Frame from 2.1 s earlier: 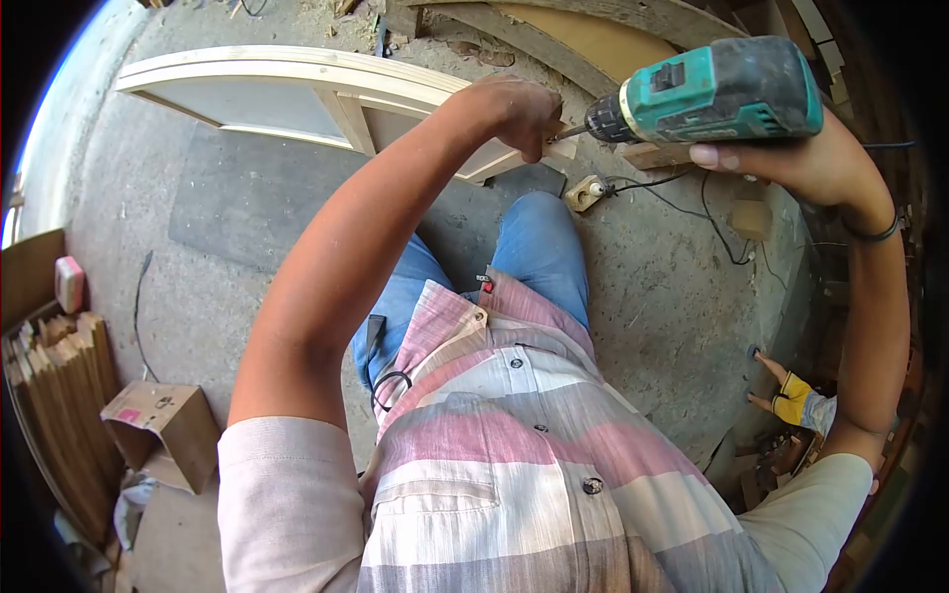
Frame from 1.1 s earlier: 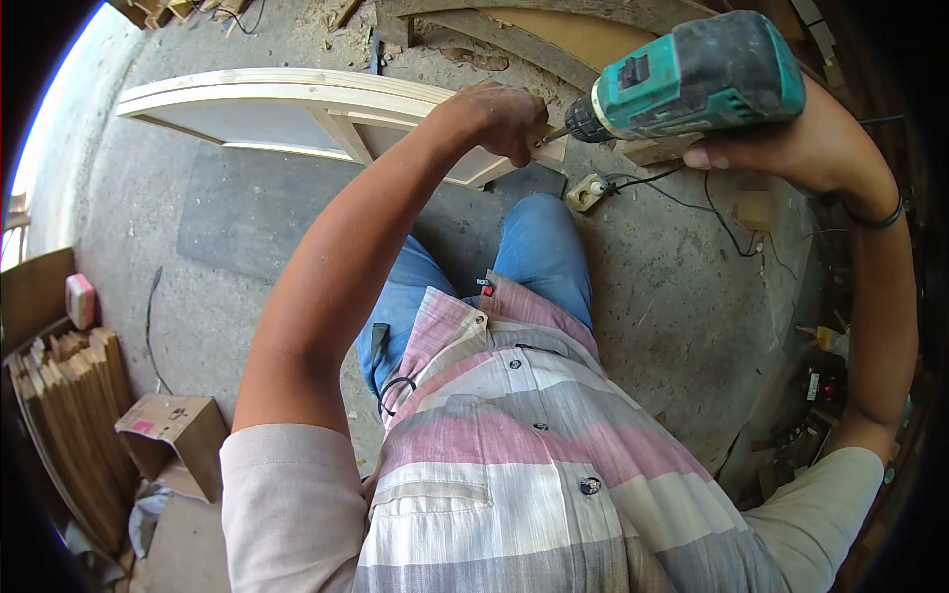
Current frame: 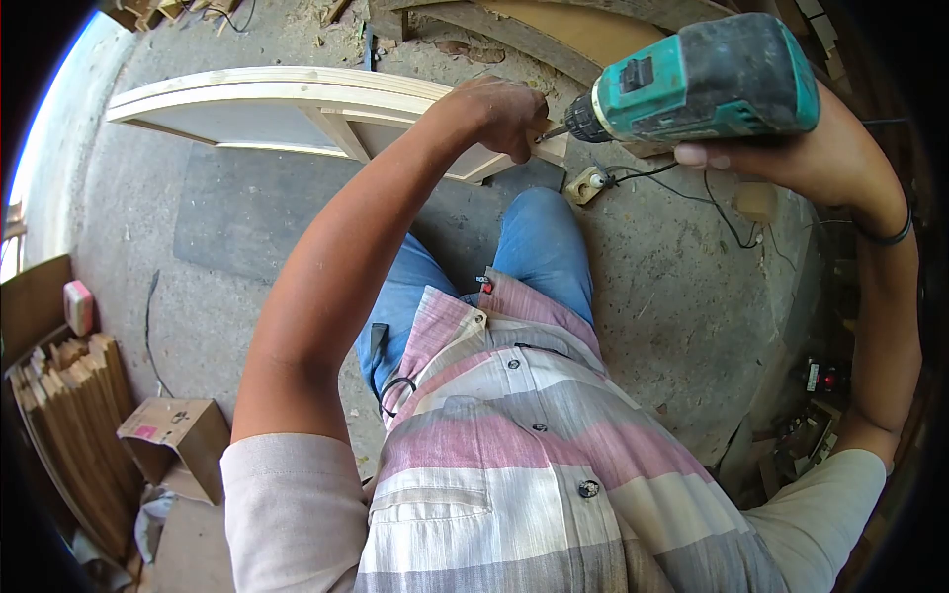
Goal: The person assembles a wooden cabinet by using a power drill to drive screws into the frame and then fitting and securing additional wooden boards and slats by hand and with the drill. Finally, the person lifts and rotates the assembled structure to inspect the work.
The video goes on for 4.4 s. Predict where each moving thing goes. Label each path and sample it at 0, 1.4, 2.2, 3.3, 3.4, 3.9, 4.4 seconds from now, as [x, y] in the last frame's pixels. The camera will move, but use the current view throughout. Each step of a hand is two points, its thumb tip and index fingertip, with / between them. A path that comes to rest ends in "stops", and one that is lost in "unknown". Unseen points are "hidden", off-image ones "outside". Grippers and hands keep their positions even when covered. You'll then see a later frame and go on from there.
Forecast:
right hand: [701, 168]/[691, 101] [702, 164]/[687, 90] [698, 148]/[680, 89] [717, 167]/[697, 104] [715, 162]/[697, 102] unknown

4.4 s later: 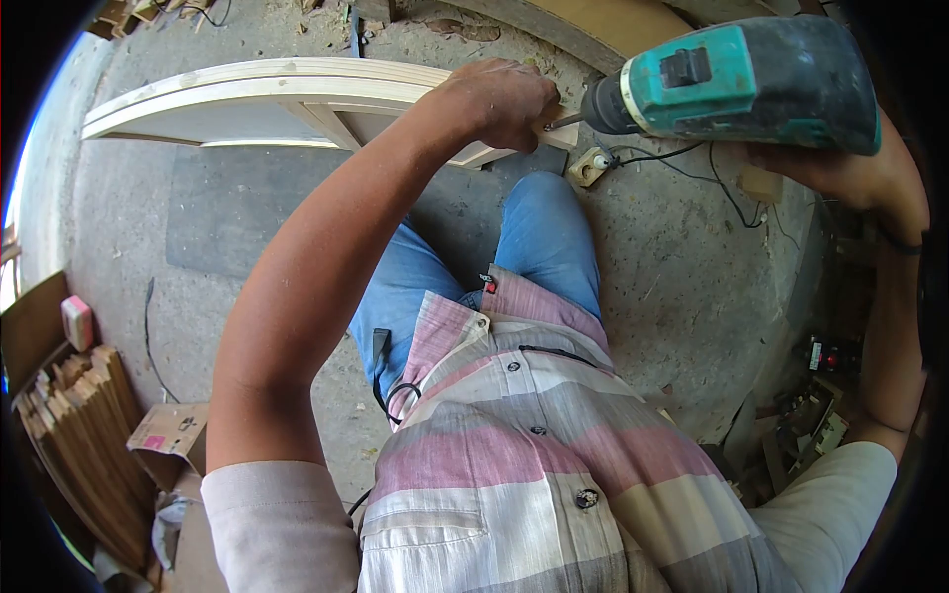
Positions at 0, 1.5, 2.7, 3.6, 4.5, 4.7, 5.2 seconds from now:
teal and black power drill: hidden [732, 93] [747, 82] [810, 206] hidden hidden hidden
large pale wooden frame with white panel: [308, 114] [311, 113] [304, 112] [300, 112] [336, 91] [336, 91] [315, 103]
large pale wooden frame with brown panel: [314, 64] [316, 62] [309, 62] [305, 65] [356, 54] [354, 56] [334, 57]
small wood-framed door panel: [466, 152] [466, 152] [466, 152] [466, 152] [466, 152] [474, 148] [447, 155]
left hand: [519, 139]/[534, 114] [521, 136]/[534, 109] [512, 137]/[535, 109] [518, 150]/[526, 119] [511, 147]/[525, 105] [514, 146]/[532, 106] [525, 159]/[535, 113]

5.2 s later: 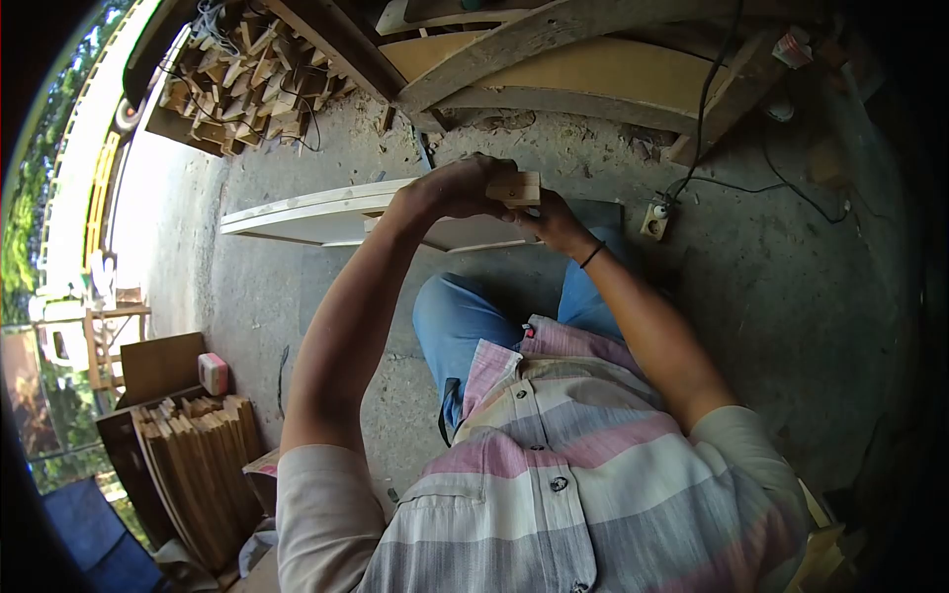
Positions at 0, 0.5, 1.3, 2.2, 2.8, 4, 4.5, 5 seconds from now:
small wood-framed door panel: [467, 233] [472, 239] [480, 250] [483, 287] [483, 284] [484, 263] [474, 243] [470, 240]
right hand: [505, 222]/[502, 191] [507, 222]/[500, 203] [508, 237]/[507, 226] [527, 317]/[524, 292] [533, 316]/[528, 288] [530, 283]/[532, 261] [528, 261]/[529, 238] [514, 245]/[520, 232]

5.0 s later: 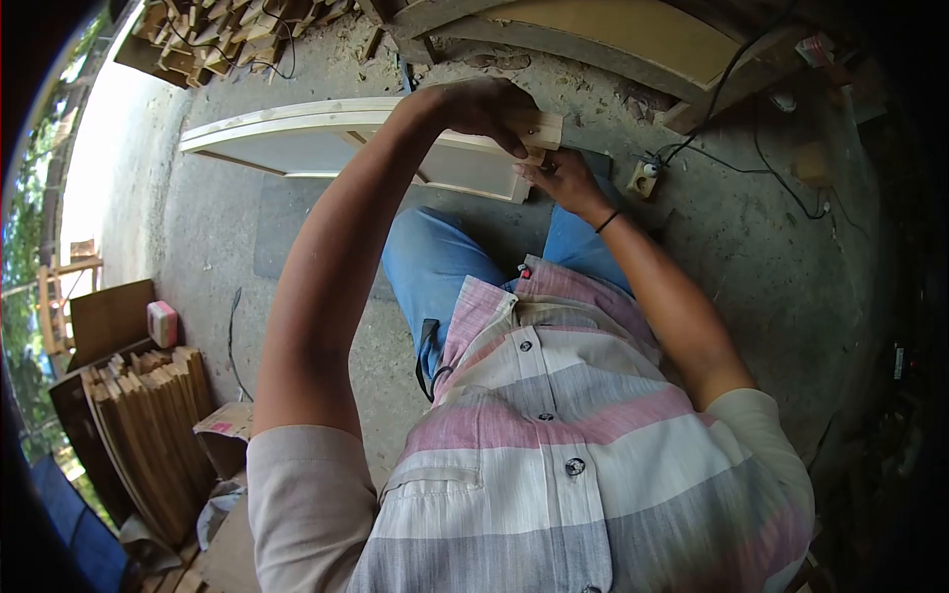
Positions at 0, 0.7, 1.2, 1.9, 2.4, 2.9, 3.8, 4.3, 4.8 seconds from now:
left hand: [519, 160]/[537, 119] [507, 149]/[523, 96] [512, 148]/[541, 118] [509, 148]/[528, 111] [515, 143]/[492, 86] [516, 147]/[491, 86] [512, 141]/[490, 87] stops
right hand: [517, 171]/[521, 160] [513, 172]/[513, 153] [511, 187]/[514, 168] [515, 176]/[517, 144] [520, 172]/[521, 137] [524, 172]/[524, 139] [522, 166]/[521, 140] [523, 153]/[523, 134] [523, 152]/[521, 131]

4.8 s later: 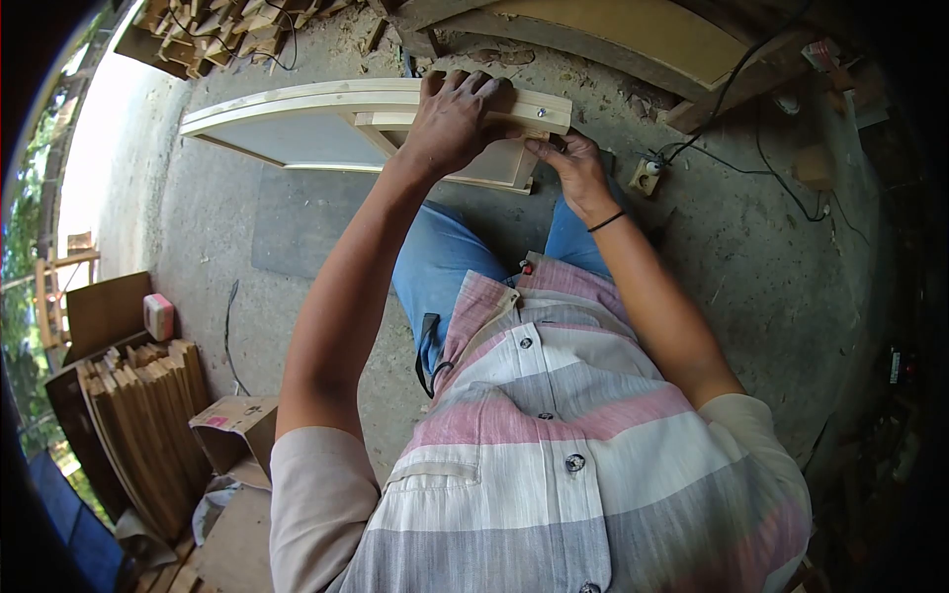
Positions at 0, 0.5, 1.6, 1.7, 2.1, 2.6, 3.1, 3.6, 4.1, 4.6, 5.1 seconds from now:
large pale wooden frame with white panel: [351, 122] [351, 123] [346, 127] [344, 128] [346, 130] [344, 134] [347, 132] [354, 123] [362, 119] [346, 130] [333, 148]
large pale wooden frame with brown panel: [357, 85] [357, 85] [352, 93] [350, 94] [350, 95] [345, 97] [351, 99] [359, 95] [366, 95] [352, 101] [338, 115]
small wood-framed door panel: [472, 156] [472, 156] [459, 160] [457, 160] [461, 162] [462, 163] [461, 161] [463, 161] [449, 161] [433, 162] [417, 162]
left hand: [516, 130]/[495, 76] [519, 133]/[494, 77] [507, 138]/[498, 102] [505, 140]/[495, 105] [505, 144]/[494, 106] [508, 148]/[497, 110] [518, 154]/[504, 120] [518, 150]/[502, 119] [516, 152]/[501, 118] [516, 157]/[514, 108] [505, 181]/[504, 130]
right hand: [530, 145]/[528, 125] [529, 146]/[528, 127] [527, 149]/[528, 130] [525, 154]/[527, 136] [521, 167]/[528, 151] [520, 169]/[526, 156] [519, 174]/[524, 156] [661, 274]/[671, 253] [643, 257]/[645, 248] [564, 115]/[551, 109] [532, 118]/[520, 126]

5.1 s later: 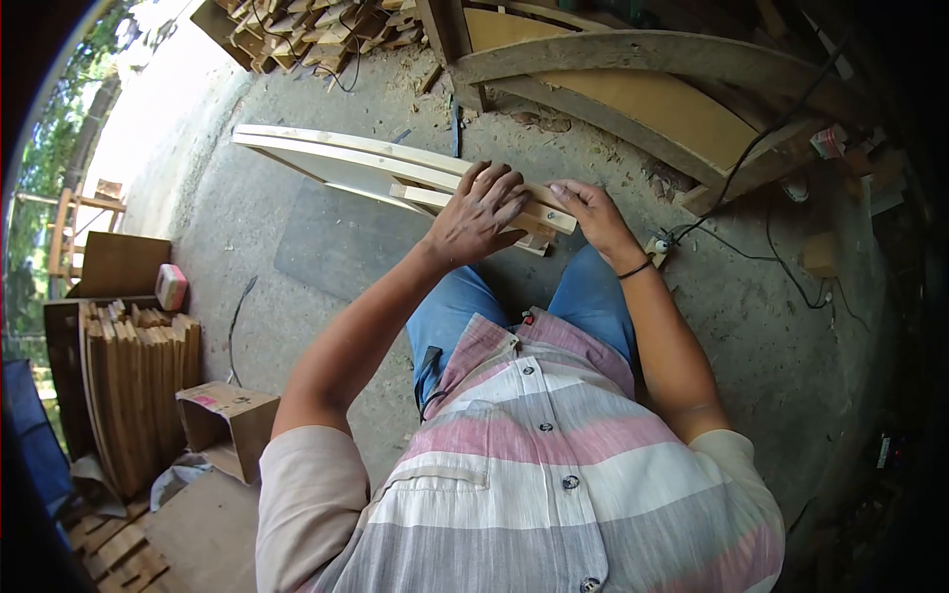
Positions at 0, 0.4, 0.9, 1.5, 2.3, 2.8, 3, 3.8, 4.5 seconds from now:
large pale wooden frame with white panel: [385, 179] [388, 203] [385, 206] [389, 207] [368, 192] [370, 210] [363, 206] [361, 199] [373, 211]
large pale wooden frame with brown panel: [394, 151] [405, 179] [413, 165] [418, 161] [403, 144] [393, 160] stops
small wood-framed door panel: [452, 208] [466, 226] [482, 247] [479, 251] [469, 273] [477, 276] [474, 267] [461, 256] [474, 273]
left hand: [523, 238]/[530, 194] [510, 252]/[515, 227] [497, 247]/[504, 226] [503, 248]/[507, 228] [488, 264]/[499, 246] [484, 269]/[496, 248] [434, 251]/[444, 215] [407, 231]/[419, 203] [495, 278]/[501, 255]
right hand: [555, 187]/[544, 192] [546, 201]/[538, 205] [553, 147]/[549, 160] [539, 290]/[524, 244] [582, 162]/[558, 167] [507, 288]/[515, 276] [517, 295]/[519, 285] [508, 287]/[513, 279] [503, 301]/[513, 267]

